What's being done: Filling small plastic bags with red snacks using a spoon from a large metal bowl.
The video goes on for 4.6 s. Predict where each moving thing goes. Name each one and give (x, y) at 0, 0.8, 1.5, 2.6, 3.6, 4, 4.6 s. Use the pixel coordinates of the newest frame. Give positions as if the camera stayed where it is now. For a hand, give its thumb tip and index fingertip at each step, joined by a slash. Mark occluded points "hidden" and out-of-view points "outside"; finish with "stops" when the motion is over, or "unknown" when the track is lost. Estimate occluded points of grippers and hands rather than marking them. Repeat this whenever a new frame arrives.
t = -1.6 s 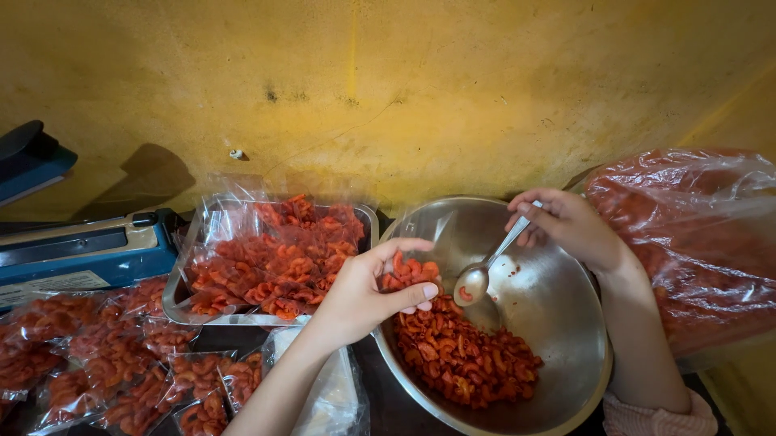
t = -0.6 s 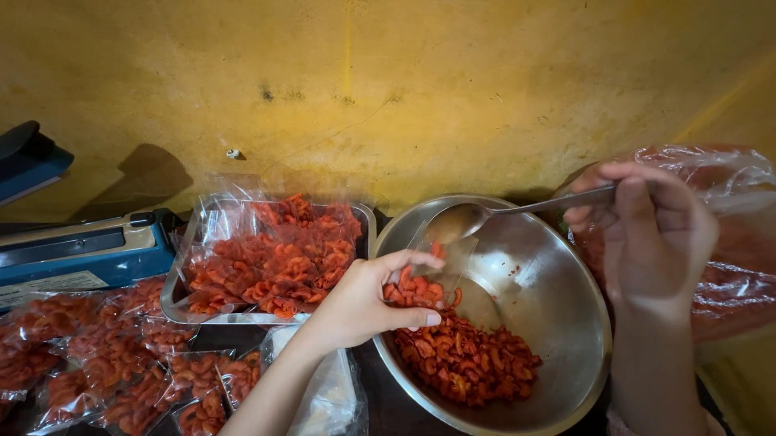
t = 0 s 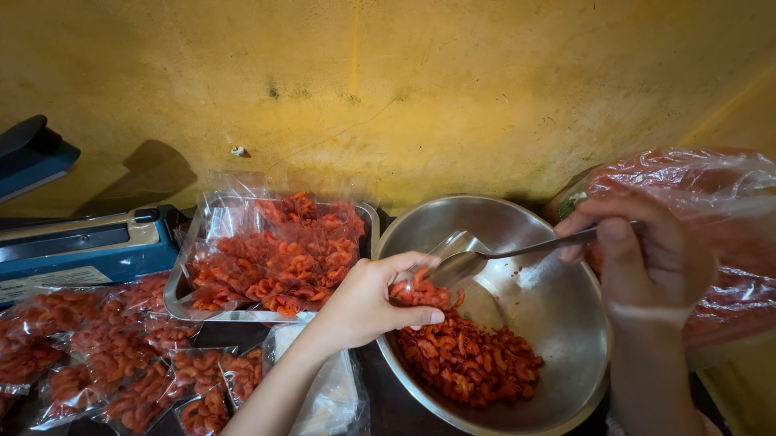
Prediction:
metal spoon: (521, 252) (525, 258) (495, 263) (495, 238) (490, 245) (477, 273) (477, 273)
small clear plastic snack bag: (434, 277) (434, 279) (429, 283) (426, 277) (423, 272) (424, 273) (412, 270)
right hand: (605, 220)/(588, 211) (628, 244)/(603, 225) (594, 257)/(570, 248) (524, 198)/(513, 195) (519, 203)/(519, 192) (521, 204)/(517, 196) (536, 215)/(521, 202)

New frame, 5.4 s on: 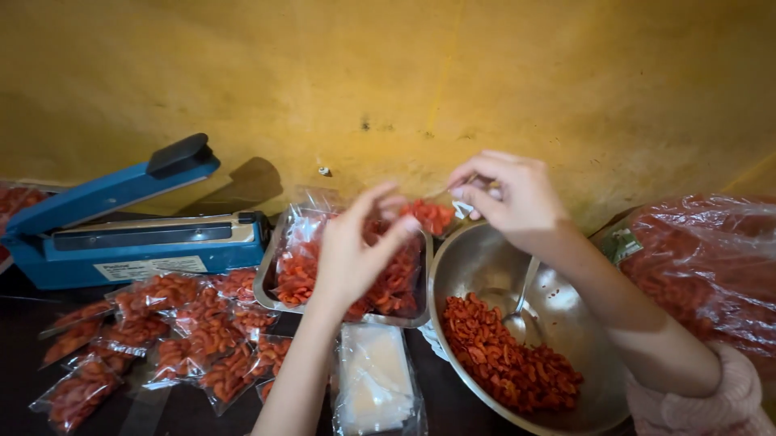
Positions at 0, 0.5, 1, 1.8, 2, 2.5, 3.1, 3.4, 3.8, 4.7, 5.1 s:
metal spoon: (524, 294) (524, 294) (524, 294) (524, 294) (524, 294) (524, 294) (524, 294) (524, 294) (524, 294) (523, 298) (540, 301)
small clear plastic snack bag: (432, 212) (441, 214) (420, 245) (407, 239) stops
small clear plastic snack bag: hidden hidden hidden hidden hidden hidden (368, 413) (402, 434) (464, 422) (493, 277) (511, 257)
left hand: (418, 223)/(400, 186) (408, 256)/(405, 226) (394, 246)/(392, 247) (428, 236)/(430, 220) (442, 312)/(447, 289) (378, 431)/(370, 391) (343, 419)/(355, 412) outside (440, 419)/(454, 415) (483, 289)/(483, 283) (497, 264)/(499, 259)
right hand: (459, 196)/(454, 189) (453, 198)/(444, 181) (423, 229)/(420, 232) (435, 332)/(411, 307) (446, 426)/(439, 404) (410, 430)/(395, 413) (388, 435)/(384, 419) (436, 431)/(433, 415) (498, 414)/(490, 408) (539, 275)/(539, 274) (563, 294)/(558, 287)

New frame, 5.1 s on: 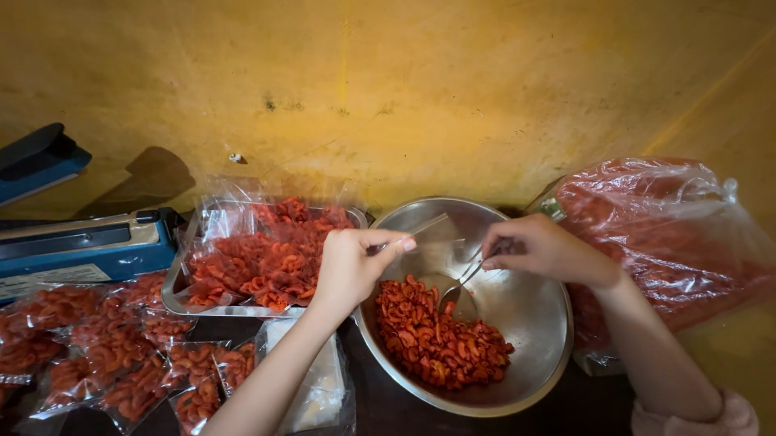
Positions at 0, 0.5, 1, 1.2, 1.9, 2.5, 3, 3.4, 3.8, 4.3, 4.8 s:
metal spoon: (467, 277) (535, 276) (508, 285) (505, 286) (501, 284) (488, 279) (519, 254) (538, 237) (528, 229) (506, 223) (474, 221)
small clear plastic snack bag: (427, 236) (433, 251) (436, 256) (436, 254) (440, 253) (437, 253) (432, 249) (433, 250) (433, 254) (434, 253) (428, 246)
left hand: (413, 245)/(416, 240) (413, 260)/(420, 255) (412, 260)/(419, 258) (413, 260)/(418, 257) (415, 259)/(421, 255) (413, 258)/(419, 255) (408, 256)/(412, 251) (408, 259)/(416, 254) (410, 261)/(417, 255) (412, 265)/(417, 258) (414, 261)/(414, 243)
right hand: (489, 268)/(484, 261) (549, 248)/(538, 239) (522, 255)/(513, 244) (523, 252)/(513, 245) (522, 247)/(516, 245) (513, 243)/(506, 242) (571, 217)/(565, 212) (596, 199)/(588, 197) (578, 194)/(578, 185) (548, 184)/(551, 176) (510, 193)/(508, 182)

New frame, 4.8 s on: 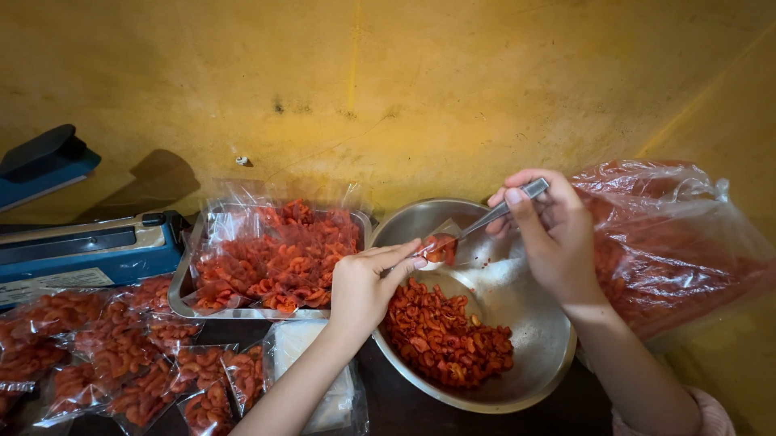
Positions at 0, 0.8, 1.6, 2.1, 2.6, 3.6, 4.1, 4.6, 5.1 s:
metal spoon: (483, 220) (487, 219) (493, 259) (482, 262) (546, 195) (467, 221) (466, 231) stops
small clear plastic snack bag: (435, 246) (413, 249) (405, 235) (407, 236) (421, 255) (417, 264) stops
left hand: (422, 261)/(421, 243) (427, 273)/(416, 240) (418, 265)/(406, 227) (418, 266)/(407, 223) (430, 286)/(426, 237) (431, 292)/(427, 233) (428, 287)/(429, 234) stops
right hand: (517, 193)/(514, 183) (547, 214)/(534, 210) (510, 220)/(506, 223) (506, 224)/(499, 227) (601, 148)/(592, 147) (507, 195)/(492, 190) (508, 204)/(494, 201) (514, 212)/(498, 208) (526, 211)/(511, 211)

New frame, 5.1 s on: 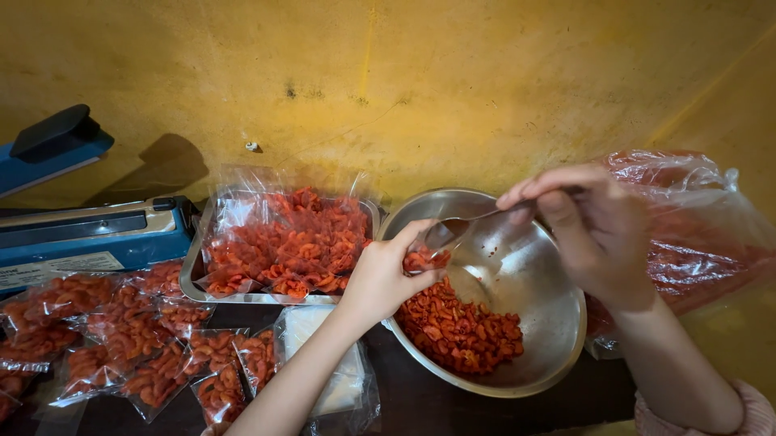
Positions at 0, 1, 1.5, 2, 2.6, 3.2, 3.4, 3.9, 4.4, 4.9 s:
metal spoon: (487, 216) (490, 215) (491, 218) (490, 221) (493, 219) (491, 227) (490, 223) (545, 177) (488, 233) (477, 248)
small clear plastic snack bag: (428, 251) (429, 249) (428, 249) (428, 251) (426, 251) (427, 252) (426, 252) (418, 238) stops
left hand: (441, 272)/(436, 222) (445, 272)/(439, 226) (442, 270)/(441, 233) (444, 272)/(439, 239) (443, 271)/(430, 256) (442, 273)/(435, 258) (446, 275)/(433, 258) (433, 280)/(434, 236) (424, 279)/(422, 224) (425, 279)/(423, 224)
right hand: (546, 195)/(529, 195) (536, 194)/(522, 197) (543, 194)/(521, 197) (537, 207)/(513, 210) (551, 193)/(531, 202) (531, 211)/(509, 216) (530, 205)/(505, 215) (638, 123)/(616, 137) (511, 189)/(502, 206) (500, 201)/(489, 218)

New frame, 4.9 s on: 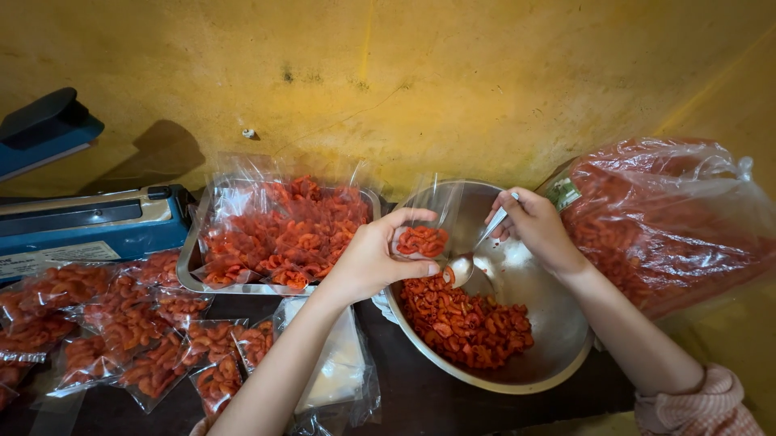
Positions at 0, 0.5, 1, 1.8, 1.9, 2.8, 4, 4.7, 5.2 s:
metal spoon: (480, 240) (479, 240) (474, 242) (476, 243) (475, 244) (458, 248) (519, 138) (480, 180) (489, 189)
left hand: (426, 271)/(425, 215) (435, 271)/(432, 212) (437, 270)/(434, 209) (438, 268)/(435, 210) (439, 269)/(435, 211) (440, 267)/(435, 211) (438, 266)/(441, 226) (444, 265)/(436, 241) (441, 267)/(438, 228)
right hand: (504, 191)/(493, 208) (506, 191)/(496, 208) (499, 191)/(488, 206) (502, 191)/(490, 207) (501, 192)/(489, 208) (489, 205)/(476, 214) (598, 78)/(576, 92) (525, 140)/(501, 147) (523, 150)/(503, 155)

